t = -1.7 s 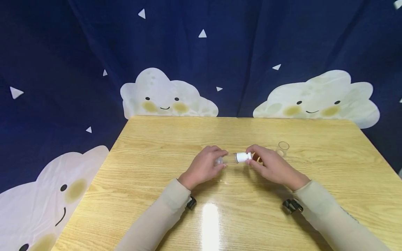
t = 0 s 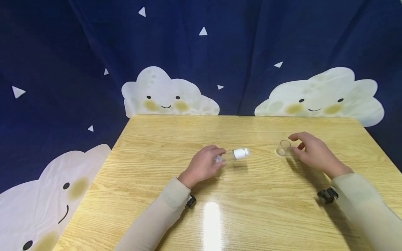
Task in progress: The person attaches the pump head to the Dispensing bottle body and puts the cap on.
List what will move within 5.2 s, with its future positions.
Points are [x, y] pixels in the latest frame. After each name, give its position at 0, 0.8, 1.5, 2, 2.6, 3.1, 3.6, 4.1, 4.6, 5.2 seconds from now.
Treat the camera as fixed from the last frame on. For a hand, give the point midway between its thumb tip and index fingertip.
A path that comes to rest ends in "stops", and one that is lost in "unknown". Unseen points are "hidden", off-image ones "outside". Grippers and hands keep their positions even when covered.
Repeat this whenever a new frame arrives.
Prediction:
clear plastic cap: [283, 148] [283, 148] [284, 148] [284, 148] [280, 147] [277, 146] [270, 147] [269, 148] [272, 148] [265, 149]
right hand: [291, 143] [286, 146] [287, 147] [287, 147] [282, 143] [279, 142] [271, 146] [270, 146] [271, 148] [267, 148]

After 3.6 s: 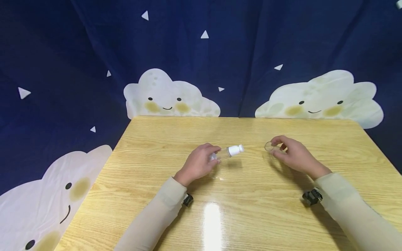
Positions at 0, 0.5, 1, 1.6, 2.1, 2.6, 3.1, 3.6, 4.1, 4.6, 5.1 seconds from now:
white pump head: [235, 150] [236, 151] [237, 151] [236, 151] [235, 151] [237, 152] [237, 153] [239, 154] [240, 155] stops
clear plastic cap: [270, 148] [268, 149] [271, 150] [265, 151] [261, 150] [261, 151] [258, 151] [255, 151] [253, 154] [250, 154] [250, 154]
right hand: [272, 147] [270, 147] [272, 149] [268, 149] [264, 150] [263, 149] [261, 151] [258, 151] [255, 153] [251, 153] [250, 154]

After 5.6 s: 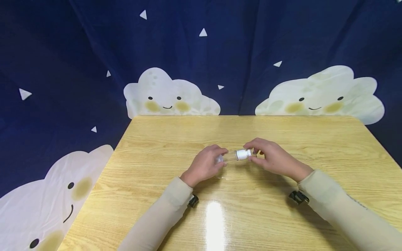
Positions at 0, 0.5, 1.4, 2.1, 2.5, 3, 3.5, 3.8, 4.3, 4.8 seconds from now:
clear dispensing bottle body: [227, 157] [228, 156] [228, 156] [228, 155] [224, 154] [222, 156] [219, 151] [213, 148] [208, 147] [201, 146]
white pump head: [243, 154] [244, 154] [244, 153] [243, 153] [238, 152] [236, 152] [230, 145] [221, 139] [211, 137] [201, 134]
clear plastic cap: [249, 153] [249, 153] [247, 153] [246, 153] [241, 151] [240, 151] [233, 143] [223, 137] [212, 136] [201, 131]
left hand: [229, 158] [230, 157] [231, 156] [234, 158] [231, 156] [230, 156] [225, 151] [220, 146] [213, 144] [204, 140]
right hand: [248, 154] [247, 154] [246, 153] [246, 151] [249, 149] [251, 149] stops

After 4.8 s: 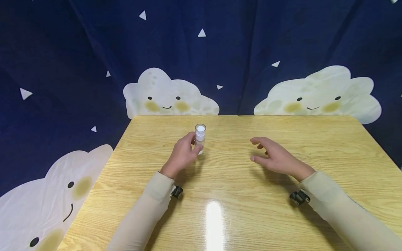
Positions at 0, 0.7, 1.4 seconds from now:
clear dispensing bottle body: [200, 146] [189, 143] [181, 143]
white pump head: [200, 133] [188, 131] [177, 133]
clear plastic cap: [200, 131] [187, 129] [176, 131]
left hand: [203, 140] [191, 138] [182, 139]

